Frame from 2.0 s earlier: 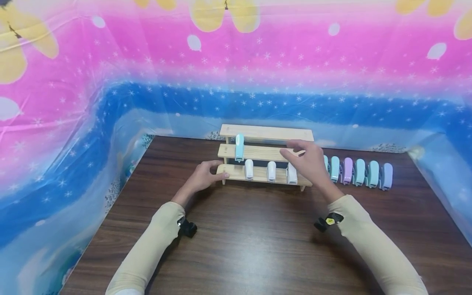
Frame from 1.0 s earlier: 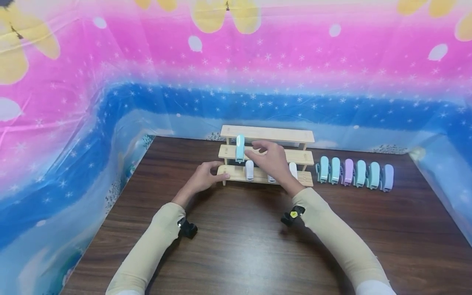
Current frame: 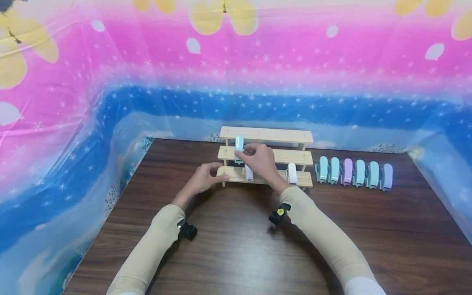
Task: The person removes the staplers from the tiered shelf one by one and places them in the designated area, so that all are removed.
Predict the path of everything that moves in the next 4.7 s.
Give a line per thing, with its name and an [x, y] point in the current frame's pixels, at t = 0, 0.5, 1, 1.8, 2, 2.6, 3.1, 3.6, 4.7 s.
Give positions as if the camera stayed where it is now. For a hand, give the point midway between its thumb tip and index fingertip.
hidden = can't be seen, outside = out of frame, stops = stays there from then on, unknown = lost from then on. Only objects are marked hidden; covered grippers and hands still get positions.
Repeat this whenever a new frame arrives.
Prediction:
mint green stapler: [239, 148] [239, 148] [239, 149] [246, 146] [251, 145] [264, 143] [275, 143] [290, 143] [320, 150]
right hand: [235, 150] [235, 150] [234, 151] [240, 149] [246, 147] [258, 146] [269, 146] [283, 147] [311, 151]

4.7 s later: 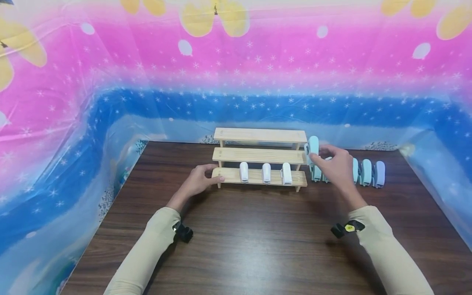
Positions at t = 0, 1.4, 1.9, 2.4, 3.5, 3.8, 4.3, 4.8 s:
mint green stapler: [313, 149] [365, 154] [380, 157] [397, 161] [395, 174] stops
right hand: [304, 150] [356, 156] [369, 159] [384, 164] [386, 174] [385, 175] [385, 175] [387, 169]

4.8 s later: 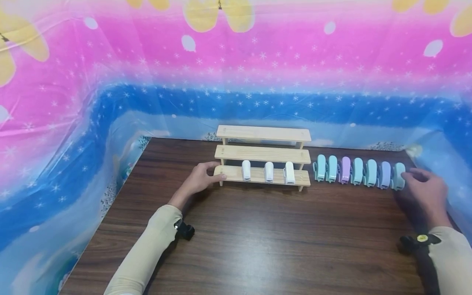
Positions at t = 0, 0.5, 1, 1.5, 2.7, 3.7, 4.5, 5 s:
white stapler: [289, 172] [289, 172] [289, 172] [289, 172] [290, 172] [289, 172] [294, 173] [310, 172]
right hand: [393, 170] [385, 161] [355, 158] [320, 161] [284, 170] [281, 172] [286, 172] [302, 171]

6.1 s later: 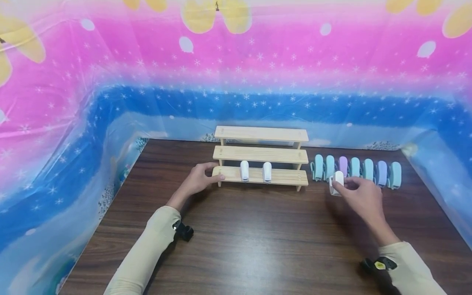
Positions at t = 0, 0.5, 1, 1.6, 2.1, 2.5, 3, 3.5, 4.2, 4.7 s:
white stapler: [338, 182] [338, 189] [337, 193] stops
right hand: [329, 180] [329, 187] [328, 191] [328, 190] [327, 178] [314, 171] [290, 169] [272, 170] [263, 170] [259, 170]

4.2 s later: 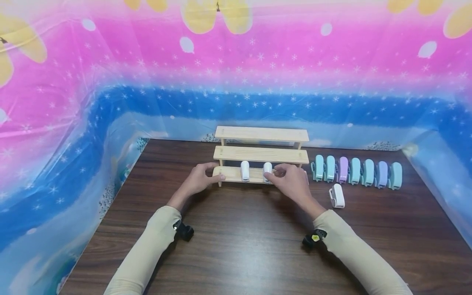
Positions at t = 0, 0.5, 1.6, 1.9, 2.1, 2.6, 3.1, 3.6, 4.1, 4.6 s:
white stapler: [268, 171] [268, 171] [268, 173] [274, 171] [280, 170] [295, 168] [313, 169] [335, 171] [351, 178] [357, 189]
right hand: [263, 170] [260, 170] [263, 172] [269, 170] [274, 169] [288, 167] [305, 167] [326, 169] [341, 176] [347, 186]

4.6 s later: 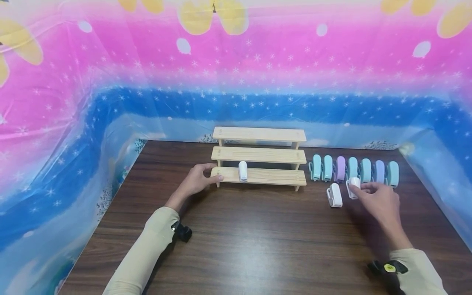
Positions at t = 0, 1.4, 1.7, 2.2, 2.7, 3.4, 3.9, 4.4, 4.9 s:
white stapler: [354, 188] [350, 197] stops
right hand: [345, 185] [343, 189] [341, 183] [325, 170] [297, 166] [261, 162] [243, 165] [239, 167] [238, 168]

